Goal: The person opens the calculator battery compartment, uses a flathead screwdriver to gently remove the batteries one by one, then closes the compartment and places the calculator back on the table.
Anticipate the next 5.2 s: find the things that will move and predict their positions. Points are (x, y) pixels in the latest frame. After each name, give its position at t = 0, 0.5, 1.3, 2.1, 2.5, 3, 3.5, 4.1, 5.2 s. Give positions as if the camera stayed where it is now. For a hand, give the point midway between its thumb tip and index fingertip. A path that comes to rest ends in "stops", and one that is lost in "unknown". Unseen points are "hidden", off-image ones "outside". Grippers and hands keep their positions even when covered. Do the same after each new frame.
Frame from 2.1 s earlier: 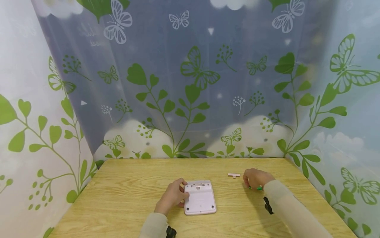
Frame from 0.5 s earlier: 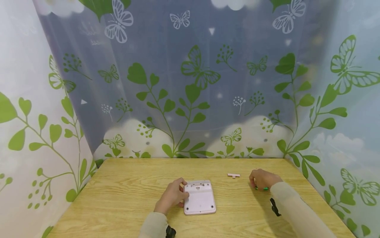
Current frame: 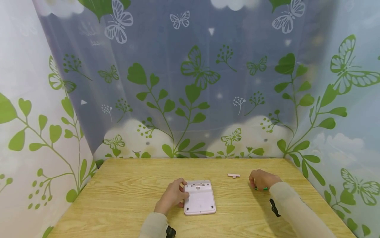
right hand: (256, 185) (256, 185) (248, 182) (234, 177) (232, 177) (231, 176) stops

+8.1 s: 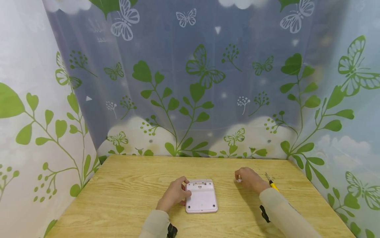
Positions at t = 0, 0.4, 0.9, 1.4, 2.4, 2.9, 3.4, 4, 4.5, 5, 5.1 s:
small pink battery cover: (239, 179) (237, 178) (234, 179) (232, 179) (225, 178) (222, 178) (219, 179) (217, 179) (215, 180) stops
right hand: (234, 178) (232, 178) (230, 179) (228, 178) (221, 176) (218, 177) (216, 178) (214, 178) (212, 178) stops

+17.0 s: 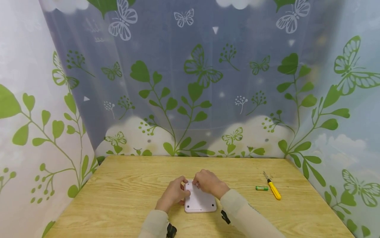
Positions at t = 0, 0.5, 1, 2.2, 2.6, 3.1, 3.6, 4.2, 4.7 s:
right hand: (195, 180) (195, 181) (196, 181) (207, 181) (209, 183) (209, 184) stops

